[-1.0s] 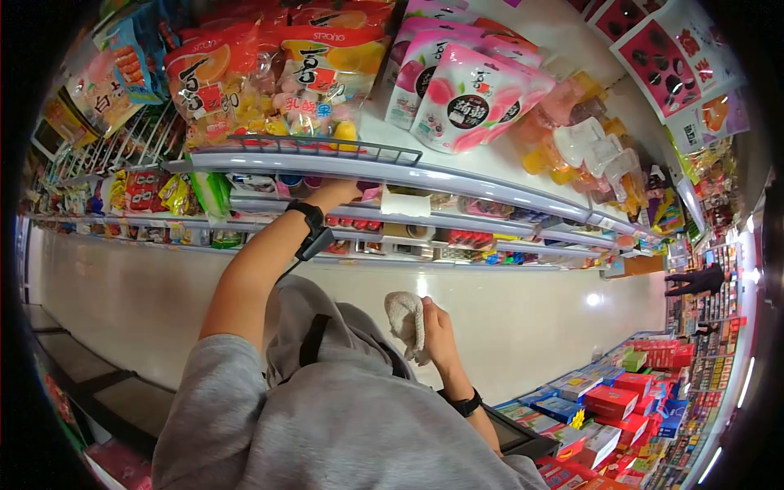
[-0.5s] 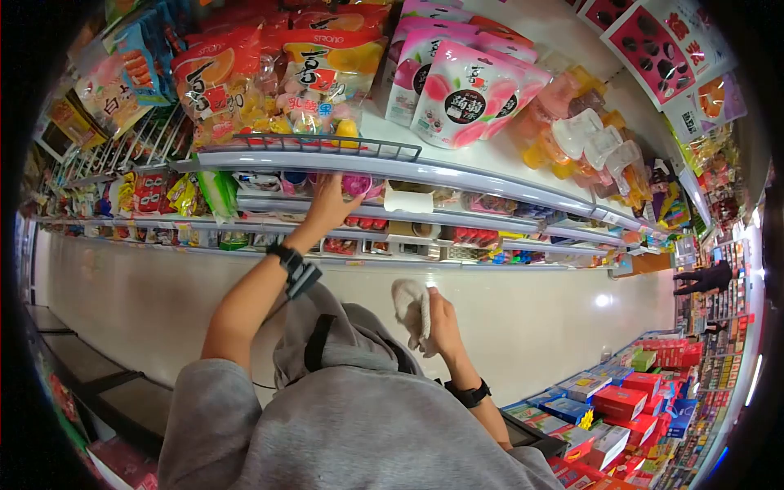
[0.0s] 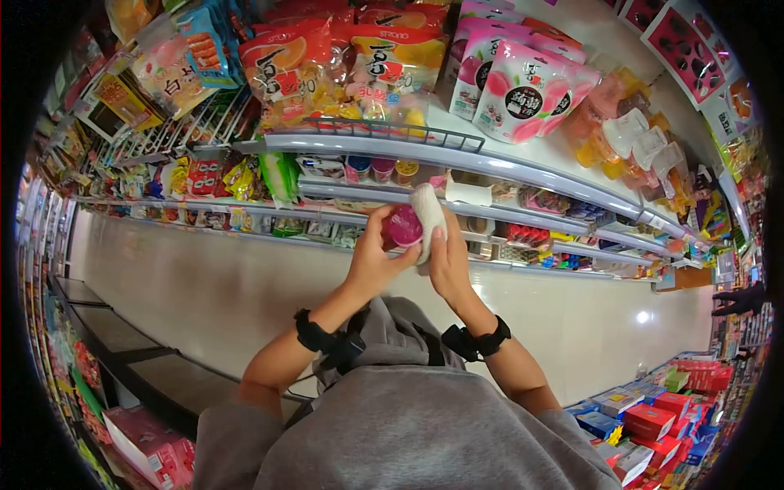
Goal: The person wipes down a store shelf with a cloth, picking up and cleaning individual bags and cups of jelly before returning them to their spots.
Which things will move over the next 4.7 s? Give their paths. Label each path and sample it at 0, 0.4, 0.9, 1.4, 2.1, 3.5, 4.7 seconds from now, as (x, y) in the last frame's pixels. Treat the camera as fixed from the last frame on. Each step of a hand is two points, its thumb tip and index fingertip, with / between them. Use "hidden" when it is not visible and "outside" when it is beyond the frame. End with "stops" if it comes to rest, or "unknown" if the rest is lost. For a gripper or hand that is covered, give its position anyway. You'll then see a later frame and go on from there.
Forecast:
off-white cleaning cloth: (429, 218) (375, 277) (403, 307) (440, 320) (539, 319) (495, 244) (566, 239)
jelly cup with magenta lid: (402, 228) (399, 307) (395, 342) (411, 322) (415, 169) hidden hidden
left hand: (421, 249)/(402, 206) (401, 329)/(402, 276) (402, 363)/(409, 325) (410, 336)/(422, 306) (437, 175)/(412, 153) (423, 189)/(421, 175) (567, 246)/(580, 230)
right hand: (440, 227)/(436, 204) (397, 268)/(378, 275) (429, 310)/(401, 306) (459, 295)/(443, 314) (558, 297)/(537, 303) (510, 231)/(498, 229) (571, 229)/(568, 227)

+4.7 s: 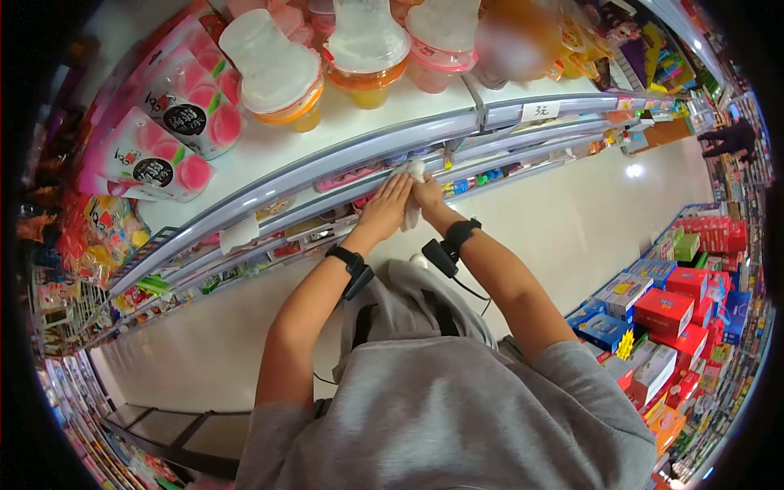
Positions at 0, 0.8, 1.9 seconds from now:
off-white cleaning cloth: (413, 190) (345, 212) (465, 175)
left hand: (402, 209)/(412, 179) (334, 234)/(330, 207) (447, 195)/(459, 171)
right hand: (412, 174)/(414, 171) (336, 204)/(351, 208) (463, 169)/(461, 169)

